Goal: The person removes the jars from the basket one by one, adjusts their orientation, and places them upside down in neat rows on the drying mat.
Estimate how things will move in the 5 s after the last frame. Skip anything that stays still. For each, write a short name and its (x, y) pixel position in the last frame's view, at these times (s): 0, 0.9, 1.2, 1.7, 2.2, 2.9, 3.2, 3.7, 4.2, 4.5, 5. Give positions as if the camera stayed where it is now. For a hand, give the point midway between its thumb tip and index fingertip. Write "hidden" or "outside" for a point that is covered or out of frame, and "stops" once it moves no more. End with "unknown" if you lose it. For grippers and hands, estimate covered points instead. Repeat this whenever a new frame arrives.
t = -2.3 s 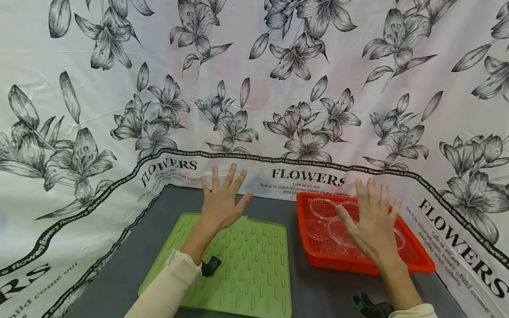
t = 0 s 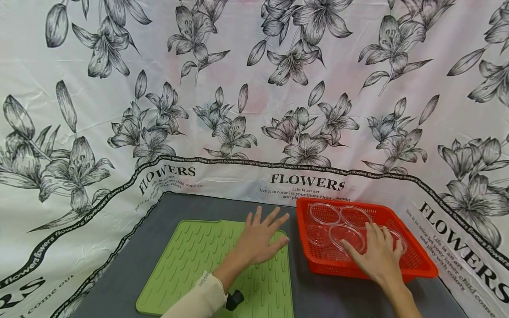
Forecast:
clear plastic jar: (343, 245) (343, 245) (343, 245) (340, 242) (339, 238) (336, 233) (336, 231) (331, 229) (321, 230) (314, 232) (302, 239)
left hand: (292, 224) (304, 234) (307, 235) (309, 235) (311, 235) (311, 232) (310, 229) (309, 228) (304, 225) (301, 225) (297, 230)
right hand: (357, 230) (350, 236) (348, 235) (347, 234) (348, 227) (345, 219) (344, 217) (340, 215) (329, 218) (321, 221) (305, 229)

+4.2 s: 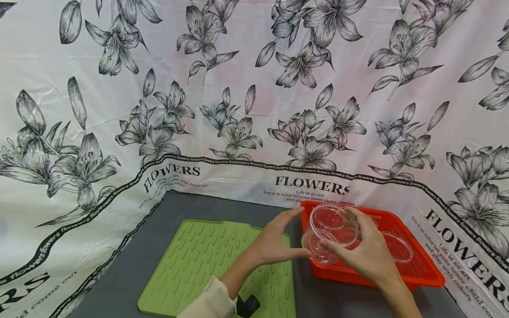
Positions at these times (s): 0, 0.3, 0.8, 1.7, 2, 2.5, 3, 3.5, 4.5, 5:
clear plastic jar: (328, 234) (321, 236) (309, 242) (304, 244) (302, 245) (296, 240) (292, 236) (292, 234) (295, 236) (289, 242)
left hand: (311, 228) (308, 229) (304, 233) (302, 238) (300, 238) (292, 233) (283, 226) (282, 223) (278, 220) (284, 225)
right hand: (337, 222) (328, 225) (312, 233) (305, 237) (305, 237) (311, 237) (309, 243) (309, 241) (309, 241) (300, 245)

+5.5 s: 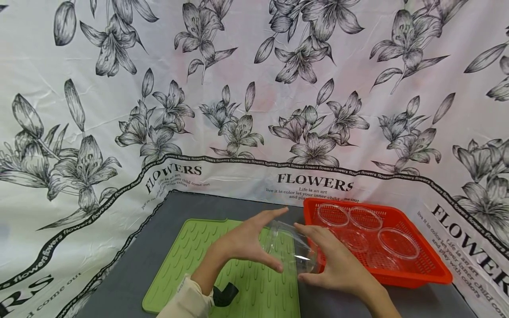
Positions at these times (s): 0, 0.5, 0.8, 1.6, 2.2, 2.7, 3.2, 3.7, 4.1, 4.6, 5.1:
clear plastic jar: (290, 246) (291, 250) (288, 248) (279, 238) (278, 234) (275, 233) (271, 231) (266, 228) (266, 230) (262, 228) (251, 224)
left hand: (289, 236) (290, 243) (287, 242) (275, 231) (271, 228) (267, 227) (262, 225) (254, 222) (231, 216) (210, 221) (201, 232)
right hand: (299, 249) (300, 250) (300, 248) (308, 241) (305, 235) (300, 230) (294, 227) (286, 224) (286, 226) (280, 222) (268, 219)

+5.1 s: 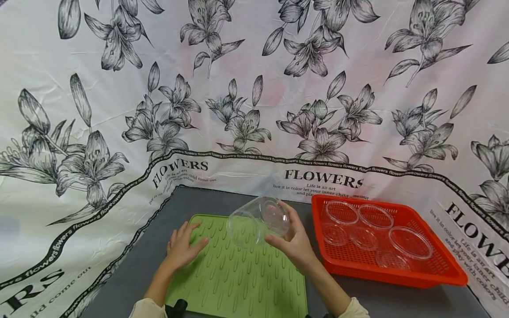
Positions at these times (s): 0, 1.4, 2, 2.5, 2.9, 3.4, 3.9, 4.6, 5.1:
clear plastic jar: (258, 222) (229, 217) (215, 216) (209, 220) (205, 221) stops
left hand: (208, 229) (202, 243) stops
right hand: (276, 217) (237, 209) (223, 207) (216, 208) (213, 210) (213, 210) (213, 211) (223, 213) (236, 216)

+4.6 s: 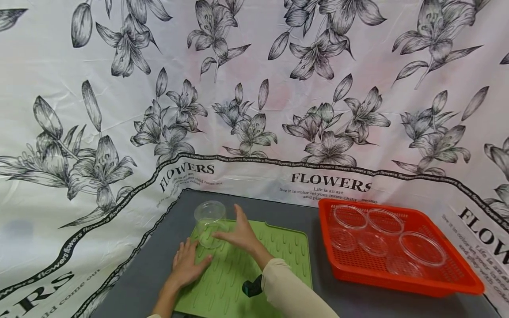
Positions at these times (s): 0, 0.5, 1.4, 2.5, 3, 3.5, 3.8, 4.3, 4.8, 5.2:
right hand: (230, 216) (242, 220) (264, 213) (298, 204) (312, 206) (339, 205) (350, 207) (356, 212) stops

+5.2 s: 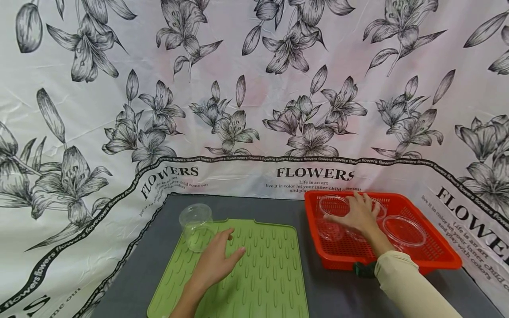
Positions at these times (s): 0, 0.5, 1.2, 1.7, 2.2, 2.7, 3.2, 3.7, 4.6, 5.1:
clear plastic jar: (332, 217) (331, 213) (336, 207) (325, 203) (306, 210) (288, 222) (280, 230) stops
left hand: (244, 236) (246, 236) (251, 228) (257, 214) (267, 210) (277, 216) (279, 224) (277, 227) (265, 220) (265, 218)
right hand: (338, 205) (336, 198) (343, 192) (328, 189) (309, 197) (291, 212) (284, 219) (281, 220) (290, 225) (289, 227)

